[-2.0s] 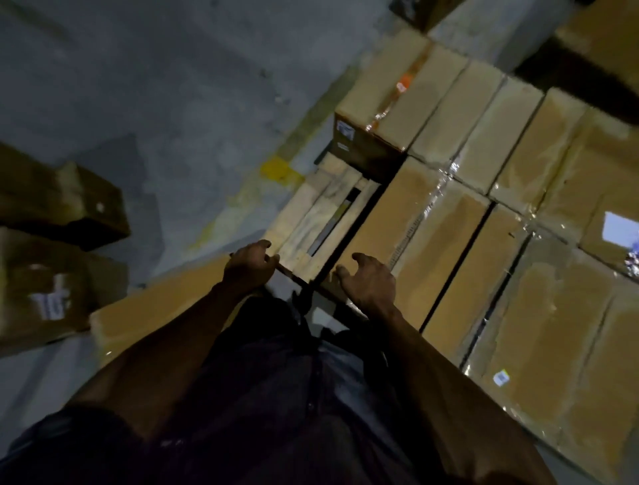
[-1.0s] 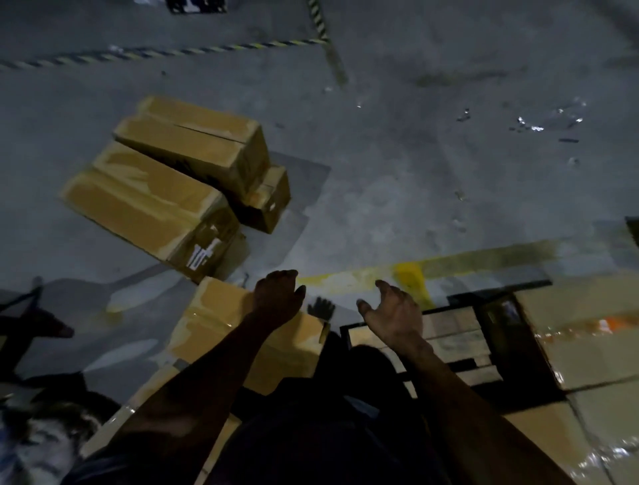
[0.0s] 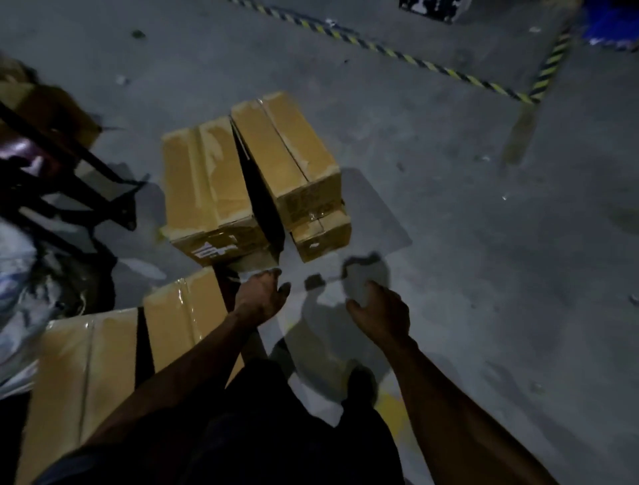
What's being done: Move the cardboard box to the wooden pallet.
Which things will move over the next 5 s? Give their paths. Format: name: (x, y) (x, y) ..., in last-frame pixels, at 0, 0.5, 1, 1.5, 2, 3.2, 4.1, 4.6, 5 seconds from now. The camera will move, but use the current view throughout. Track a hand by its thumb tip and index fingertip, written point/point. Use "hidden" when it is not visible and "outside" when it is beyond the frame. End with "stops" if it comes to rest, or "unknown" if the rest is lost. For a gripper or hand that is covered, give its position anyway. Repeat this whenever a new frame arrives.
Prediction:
wide cardboard box with yellowish tape: (208, 190) (208, 190) (208, 190) (208, 187) (224, 204) (171, 199) (148, 372) outside outside
left hand: (289, 282)/(276, 268) (256, 265)/(245, 265) (177, 204)/(182, 219) (145, 163)/(145, 174) (171, 182)/(176, 198) (99, 179)/(114, 210) (79, 483)/outside outside outside
right hand: (348, 299)/(368, 281) (314, 261)/(328, 254) (238, 204)/(253, 201) (215, 160)/(236, 160) (222, 174)/(241, 178) (174, 141)/(194, 144) (120, 299)/(148, 287) outside outside

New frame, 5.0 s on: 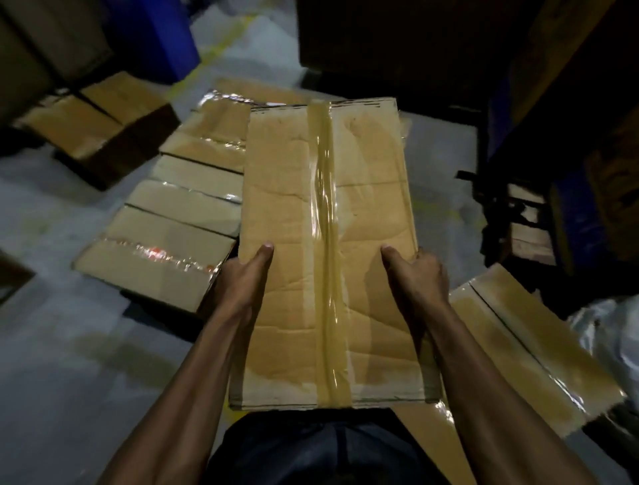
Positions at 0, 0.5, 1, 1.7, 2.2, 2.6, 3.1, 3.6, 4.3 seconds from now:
wide cardboard box with yellowish tape: (329, 252) (295, 280) (284, 323) (306, 322) (299, 312) (295, 307) stops
left hand: (269, 244)/(265, 258) (233, 291)/(231, 308) (238, 341)/(221, 362) (286, 343)/(268, 370) (293, 336)/(283, 352) (299, 326)/(280, 342) stops
right hand: (387, 239)/(398, 260) (334, 235)/(352, 247) (306, 275)/(326, 280) (311, 286)/(325, 285) (310, 278)/(324, 278) (314, 279)/(318, 264) (318, 280)/(324, 263) (318, 281)/(325, 259) (321, 282)/(319, 260)

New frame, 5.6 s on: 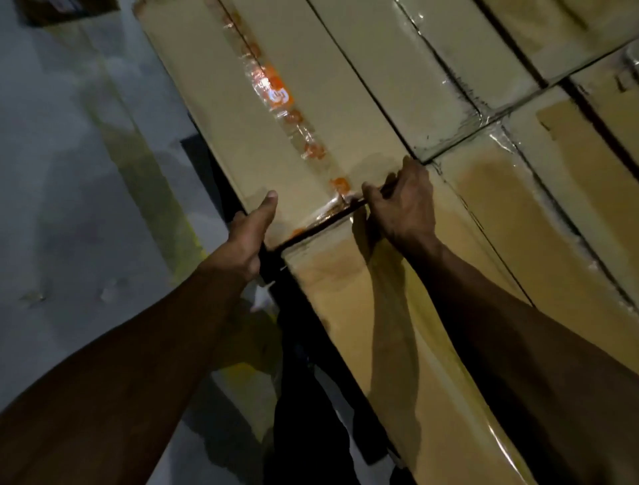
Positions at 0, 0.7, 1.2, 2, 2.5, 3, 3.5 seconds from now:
left hand: (274, 184)/(257, 205) (290, 183)/(271, 191) (288, 202)/(266, 204) (233, 328)/(244, 288) unknown
right hand: (365, 179)/(404, 160) (365, 164)/(404, 137) (368, 161)/(401, 139) (278, 371)/(344, 370) unknown

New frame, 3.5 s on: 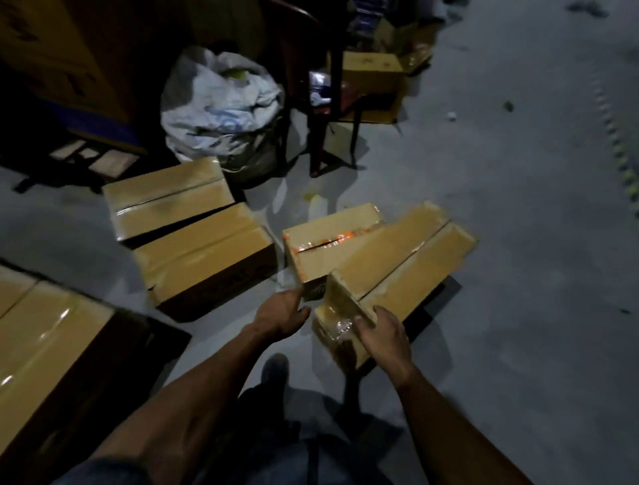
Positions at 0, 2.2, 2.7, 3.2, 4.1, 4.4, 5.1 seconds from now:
long cardboard box with clear tape: (399, 265) (416, 274) (445, 389) outside outside hidden hidden
left hand: (310, 304)/(305, 291) (394, 255)/(370, 252) (412, 384)/(392, 424) outside unknown

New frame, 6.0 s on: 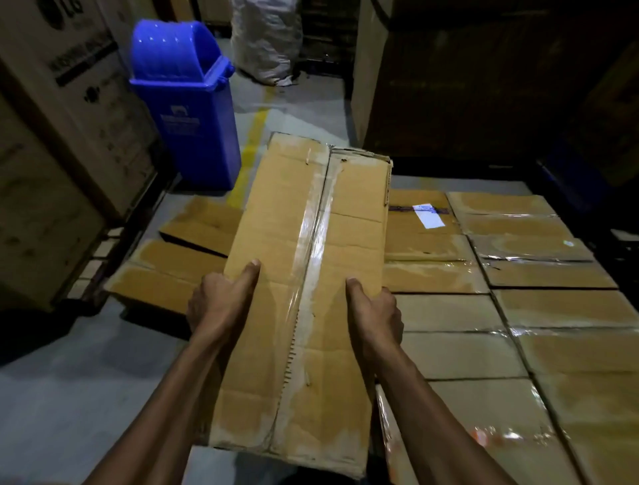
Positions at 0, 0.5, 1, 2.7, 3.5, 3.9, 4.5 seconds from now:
long cardboard box with clear tape: (305, 298) (317, 180) (345, 158) (407, 183) (409, 195) (415, 189) (416, 189)
left hand: (255, 256)/(242, 287) (288, 122)/(275, 150) (323, 94)/(312, 110) (413, 138)/(402, 147) (413, 155)/(401, 162) (387, 154)/(383, 156) (374, 154)/(389, 150)
right hand: (353, 273)/(368, 288) (352, 147)/(358, 167) (364, 117)/(366, 137) (421, 159)/(421, 180) unknown

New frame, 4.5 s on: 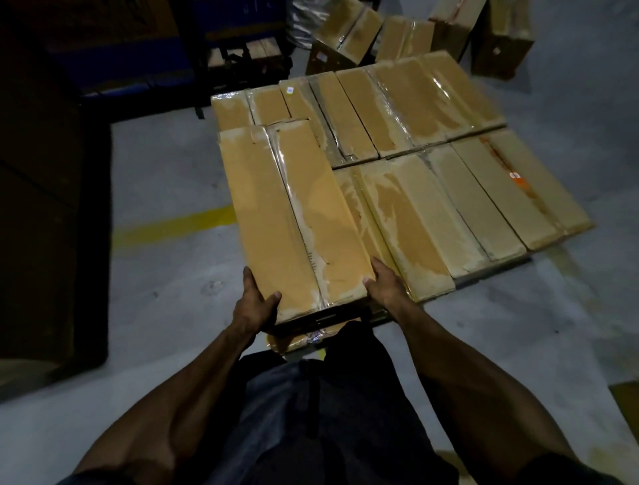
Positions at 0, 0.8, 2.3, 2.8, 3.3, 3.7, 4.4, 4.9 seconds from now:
left hand: (279, 291)/(249, 266) (285, 299)/(250, 272) (382, 312)/(368, 298) (567, 302)/(541, 287) outside outside outside outside
right hand: (364, 279)/(368, 260) (371, 286)/(379, 257) (476, 357)/(492, 362) (634, 386)/(637, 404) outside outside outside outside

